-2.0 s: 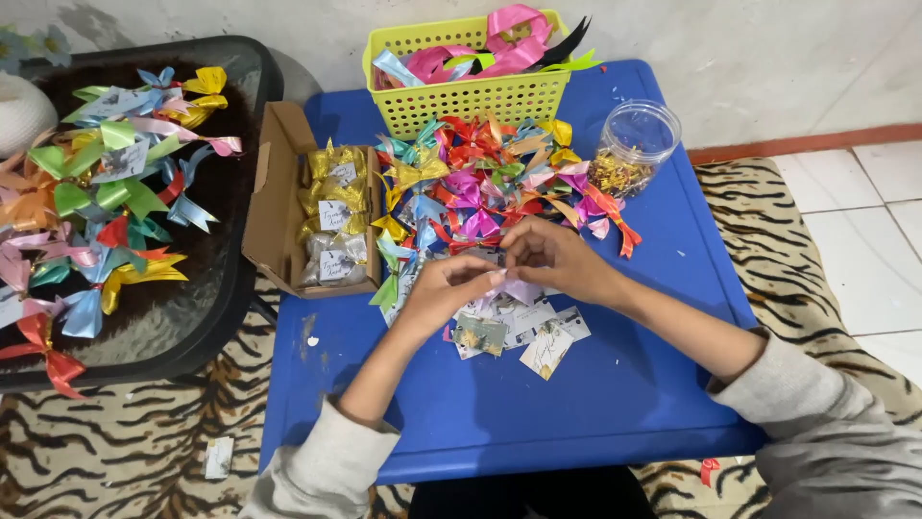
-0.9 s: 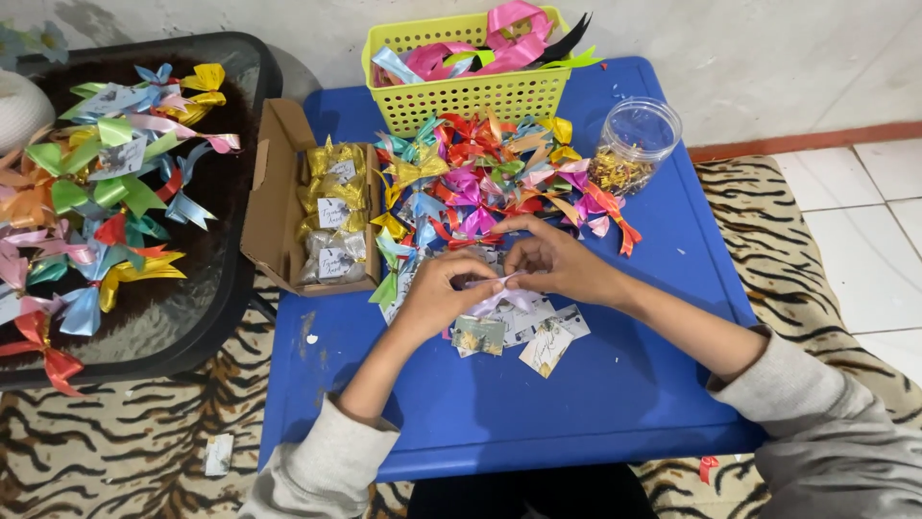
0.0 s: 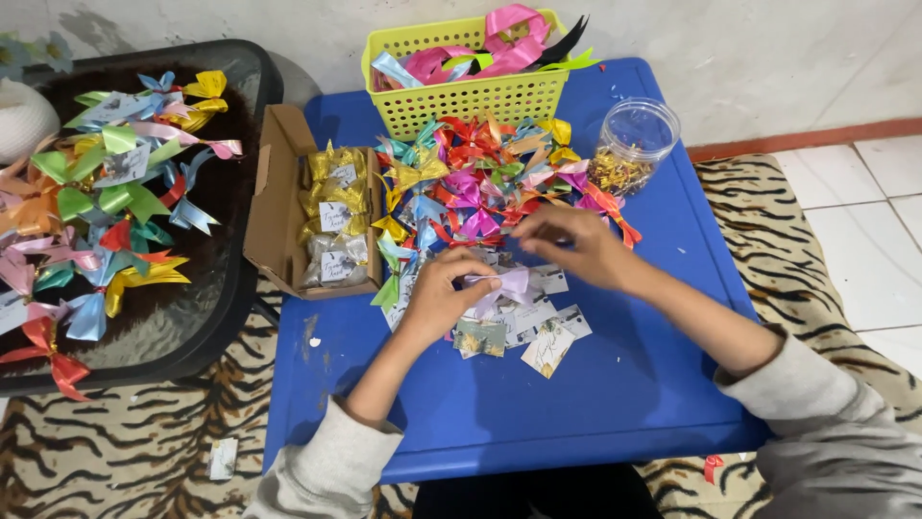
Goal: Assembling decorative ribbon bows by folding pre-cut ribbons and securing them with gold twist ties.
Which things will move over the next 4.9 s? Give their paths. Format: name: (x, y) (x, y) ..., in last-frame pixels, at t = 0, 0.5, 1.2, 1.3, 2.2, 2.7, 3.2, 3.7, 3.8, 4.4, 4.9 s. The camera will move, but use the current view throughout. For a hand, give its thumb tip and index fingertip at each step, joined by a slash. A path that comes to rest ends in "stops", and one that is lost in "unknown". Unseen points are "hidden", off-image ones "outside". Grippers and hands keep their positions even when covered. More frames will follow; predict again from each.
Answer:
lavender ribbon bow: (500, 284) (500, 283) (500, 282) (500, 283) (502, 280) (509, 282) (504, 275) (486, 249) (486, 247) (505, 258) (509, 262)
gold twist tie: hidden hidden hidden hidden (642, 127) (594, 175) (551, 220) (510, 262) (508, 262) (495, 258) (501, 265)
left hand: (494, 284)/(495, 278) (497, 281)/(497, 272) (497, 281)/(497, 271) (497, 281)/(497, 272) (498, 279)/(499, 269) (504, 279)/(506, 277) (500, 275)/(504, 274) (476, 251)/(476, 247) (471, 251)/(473, 247) (493, 263)/(493, 260) (499, 269)/(501, 264)
right hand: (526, 248)/(512, 236) (634, 106)/(626, 120) (613, 167)/(600, 169) (608, 175)/(595, 170) (652, 127)/(638, 124) (530, 261)/(525, 257) (526, 273)/(515, 268) (522, 267)/(517, 262) (518, 271)/(514, 267) (509, 279)/(503, 268) (506, 277)/(509, 277)

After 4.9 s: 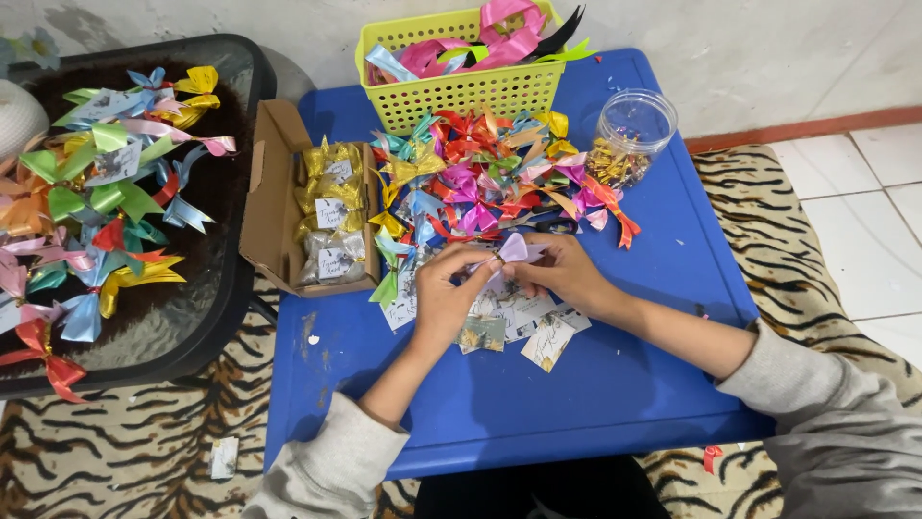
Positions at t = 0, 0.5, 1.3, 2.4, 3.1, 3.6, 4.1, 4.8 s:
right hand: (503, 270)/(506, 270) (503, 274)/(506, 274) (504, 274)/(509, 275) (505, 270)/(506, 273) (503, 273)/(507, 275) (503, 274)/(504, 271) (503, 276)/(508, 251) (504, 275)/(499, 250)

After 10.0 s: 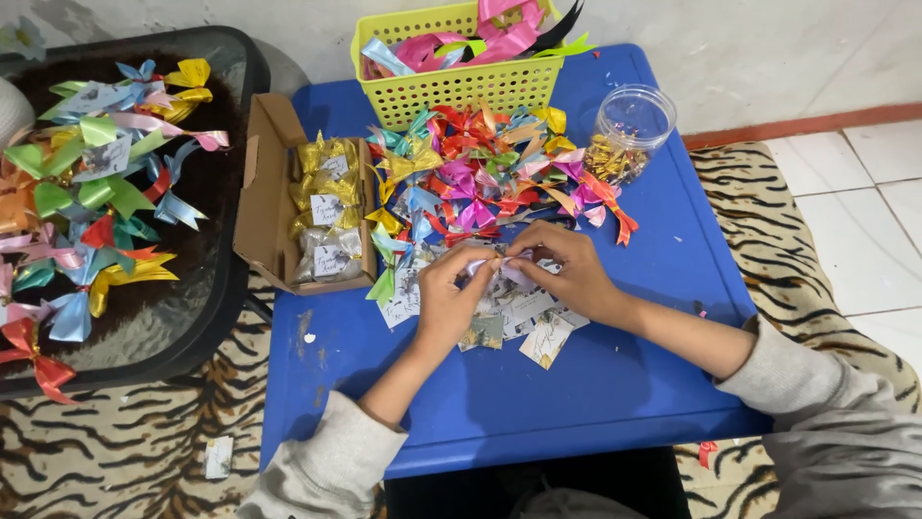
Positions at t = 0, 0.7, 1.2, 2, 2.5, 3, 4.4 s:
lavender ribbon bow: (498, 265) (487, 254) (481, 246) stops
gold twist tie: (501, 259) (482, 253) (472, 245) (470, 245) (468, 243) (480, 249) (475, 246)
gray-green gift tag: (481, 332) (481, 332) (479, 330) (490, 278) (483, 303) (483, 307) hidden
white and gold gift tag: hidden hidden hidden hidden (515, 343) (511, 345) (505, 307)
left hand: (495, 259)/(501, 259) (484, 252)/(486, 248) (472, 243)/(472, 239) (470, 242)/(470, 238) (468, 243)/(466, 239) (479, 248)/(479, 242) (475, 244)/(471, 241)
right hand: (511, 260)/(505, 252) (512, 254)/(503, 239) (487, 364)/(467, 317) (502, 271)/(500, 269) (503, 297)/(492, 300) (483, 322)/(467, 290) (488, 325)/(461, 302)

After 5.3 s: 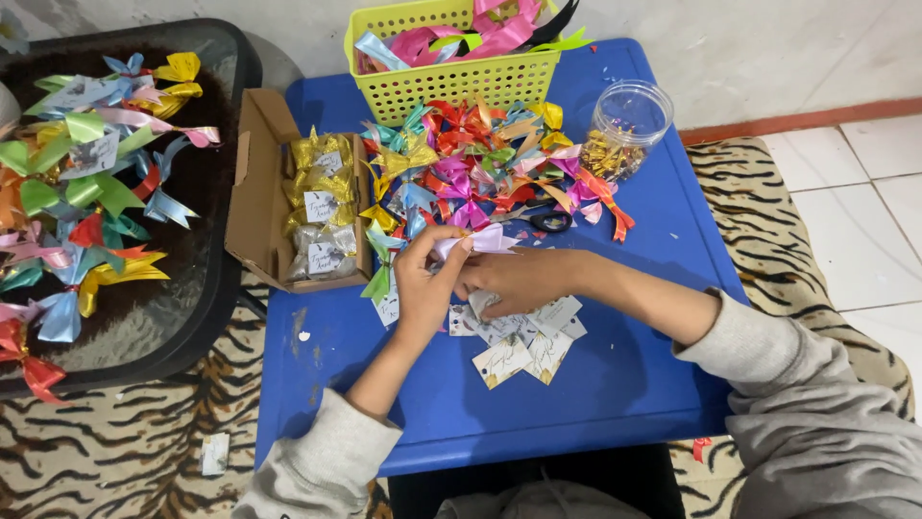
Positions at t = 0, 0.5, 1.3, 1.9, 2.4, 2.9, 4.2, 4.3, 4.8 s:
lavender ribbon bow: (475, 242) (466, 233) (472, 243) (496, 260) (495, 257) (506, 270) (494, 260) stops
gold twist tie: (468, 242) (454, 233) (466, 241) (492, 257) (490, 256) (503, 266) (498, 255) stops
gray-green gift tag: (483, 303) (496, 373) (510, 282) (522, 212) (522, 223) (522, 233) (495, 244) stops
left hand: (469, 241)/(465, 238) (451, 234)/(446, 230) (468, 239)/(467, 235) (491, 257)/(493, 248) (490, 260)/(489, 248) (502, 266)/(508, 260) (492, 257)/(485, 252) stops
right hand: (486, 321)/(471, 299) (477, 370)/(475, 364) (520, 265)/(518, 271) (548, 212)/(532, 201) (531, 231)/(537, 192) (532, 224)/(529, 199) (509, 263)/(500, 250) (510, 261)/(501, 249) (513, 257)/(503, 252)

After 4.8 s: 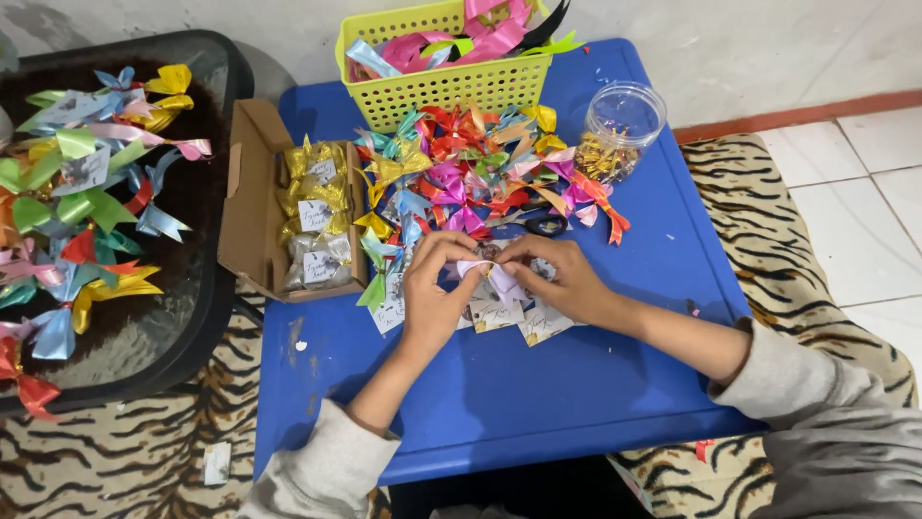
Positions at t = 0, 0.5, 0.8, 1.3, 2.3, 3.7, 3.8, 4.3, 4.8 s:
left hand: (484, 263)/(479, 262) (493, 265)/(480, 268) (492, 266)/(478, 251) (490, 264)/(492, 263) (496, 270)/(499, 261) (490, 268)/(495, 263) stops
right hand: (507, 265)/(497, 260) (507, 268)/(501, 257) (509, 268)/(503, 257) (502, 276)/(496, 249) (502, 272)/(502, 255) (508, 273)/(494, 272) (509, 272)/(493, 269) (504, 278)/(496, 261) (506, 272)/(502, 241)

